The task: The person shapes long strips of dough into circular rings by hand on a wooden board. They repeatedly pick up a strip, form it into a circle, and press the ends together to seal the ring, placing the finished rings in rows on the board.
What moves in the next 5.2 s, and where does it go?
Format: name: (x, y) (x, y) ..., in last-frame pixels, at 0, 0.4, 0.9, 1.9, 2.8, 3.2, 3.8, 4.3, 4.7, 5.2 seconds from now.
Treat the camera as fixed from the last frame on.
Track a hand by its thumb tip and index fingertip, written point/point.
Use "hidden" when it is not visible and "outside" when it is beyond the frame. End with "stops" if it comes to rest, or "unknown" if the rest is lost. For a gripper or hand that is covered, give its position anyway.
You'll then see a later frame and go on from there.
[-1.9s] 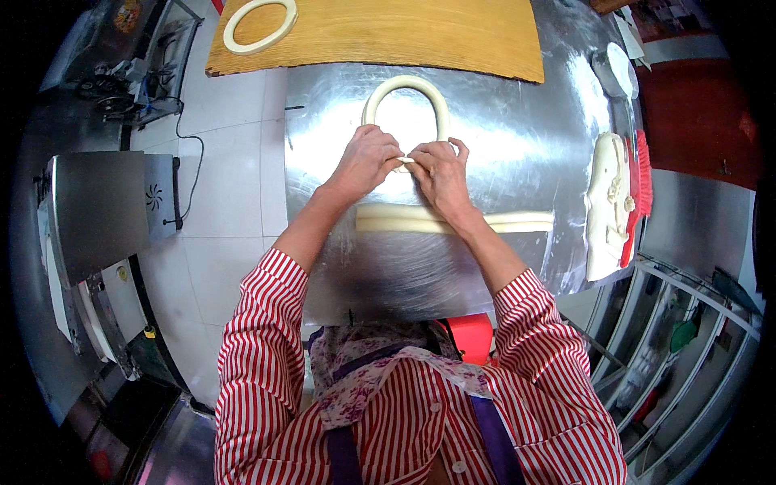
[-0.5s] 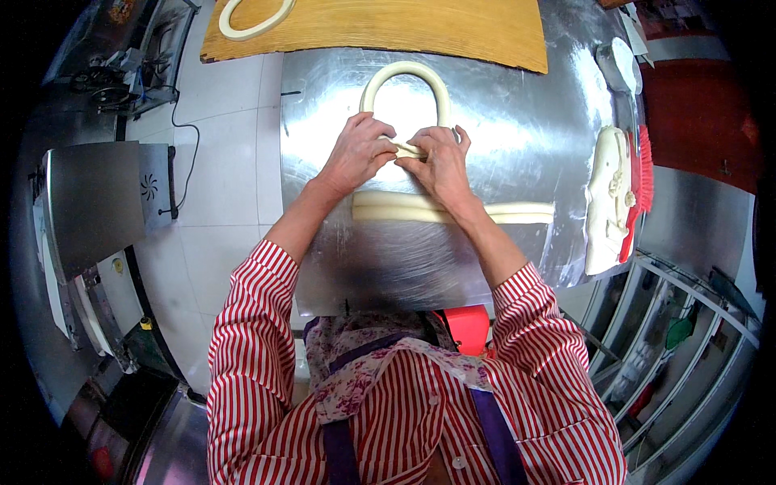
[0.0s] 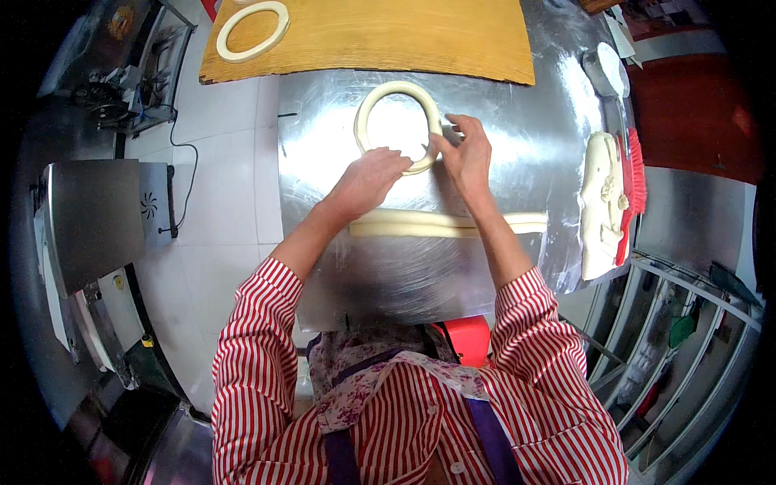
pale dough ring: (399, 127) (401, 128) (431, 161) (453, 432) (422, 439) (433, 430) (435, 436) stops
left hand: (397, 179)/(406, 159) (385, 173)/(389, 138) (397, 141)/(391, 115) (465, 413)/(463, 409) (436, 431)/(433, 440) (438, 434)/(437, 441) (439, 439)/(437, 446) (454, 434)/(458, 438) (450, 443)/(452, 444) (448, 442)/(450, 443)
right hand: (430, 137)/(450, 120) (425, 123)/(442, 118) (472, 155)/(456, 149) (429, 433)/(434, 426) (393, 441)/(391, 446) (422, 440)/(423, 445) (414, 440)/(413, 443) (437, 442)/(439, 448) (441, 442)/(444, 445) (445, 445)/(447, 447)

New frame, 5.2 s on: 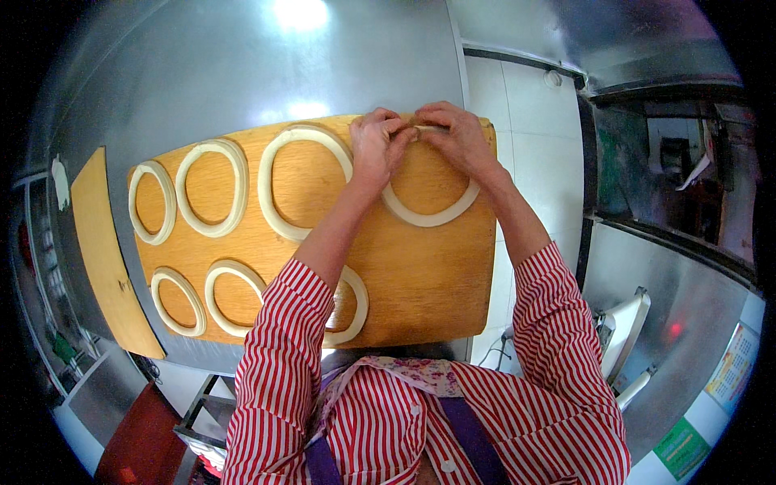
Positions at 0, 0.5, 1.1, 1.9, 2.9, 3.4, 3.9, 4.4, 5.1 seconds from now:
pale dough ring: (430, 176) (427, 174) (423, 174) (419, 160) (418, 144) (220, 342) stops
left hand: (412, 135)/(408, 123) (420, 188)/(413, 147) (423, 196)/(413, 158) (422, 192)/(425, 159) (425, 208)/(428, 175) (306, 290)/(291, 275) (279, 443)/(275, 450) (285, 445)/(288, 454) (290, 446)/(291, 451)
right hand: (421, 135)/(418, 120) (410, 135)/(403, 119) (399, 135)/(392, 121) (409, 226)/(406, 212) (442, 147)/(446, 129) (361, 126)/(358, 113) (226, 412)/(221, 413) (253, 446)/(257, 452) (247, 440)/(254, 446)

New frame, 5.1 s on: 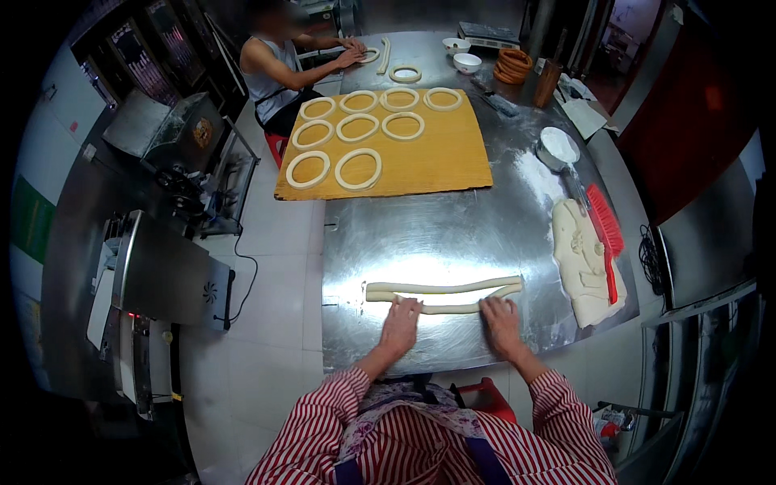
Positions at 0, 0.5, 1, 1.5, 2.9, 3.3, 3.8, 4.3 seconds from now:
long pale dough strip: (445, 309) (427, 327) (398, 447) (372, 447) (436, 440) (455, 434) (460, 428) (486, 388)
left hand: (413, 320)/(419, 301) (396, 318)/(397, 311) (381, 374)/(391, 369) (415, 408)/(423, 415) (479, 386)/(487, 392) (498, 381)/(508, 386) (484, 365)/(494, 365) (449, 345)/(460, 339)
right hand: (491, 316)/(485, 300) (493, 353)/(497, 340) (389, 482)/(405, 481) (320, 449)/(324, 454) (371, 470)/(377, 478) (374, 475)/(378, 483) (379, 477)/(384, 484) (414, 433)/(416, 442)

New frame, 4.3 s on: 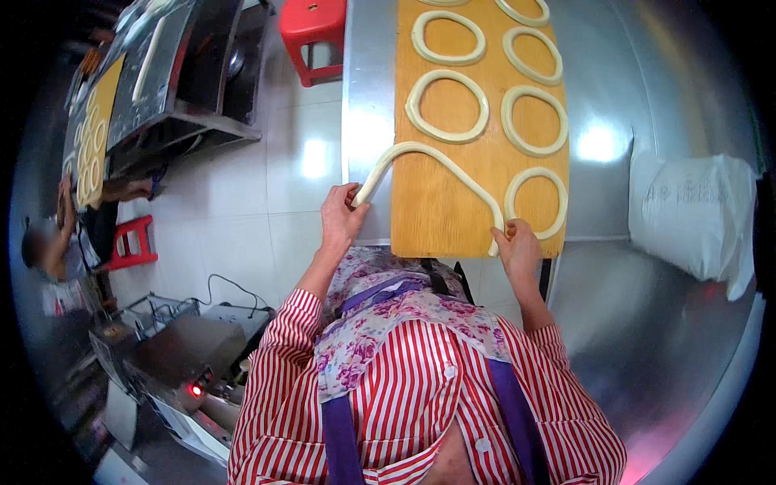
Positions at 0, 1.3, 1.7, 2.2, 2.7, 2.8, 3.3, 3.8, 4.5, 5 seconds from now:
long pale dough strip: (430, 152) (450, 175) (461, 175) (454, 182) (450, 182) (450, 182) (447, 177) (448, 178) (436, 167) (426, 160)
left hand: (367, 203)/(356, 188) (370, 198)/(365, 185) (396, 201)/(384, 192) (405, 196)/(392, 188) (404, 195)/(404, 184) (393, 219)/(406, 209) (410, 239)/(417, 230) (422, 228)/(420, 220) (420, 235)/(420, 221) (408, 227)/(414, 214)
right hand: (496, 231)/(508, 225) (464, 198)/(470, 194) (478, 214)/(493, 203) (463, 247)/(481, 240) (475, 228)/(482, 217) (466, 252)/(466, 241) (430, 249)/(434, 231) (424, 234)/(434, 210) (435, 235)/(434, 221) (429, 221)/(431, 216)

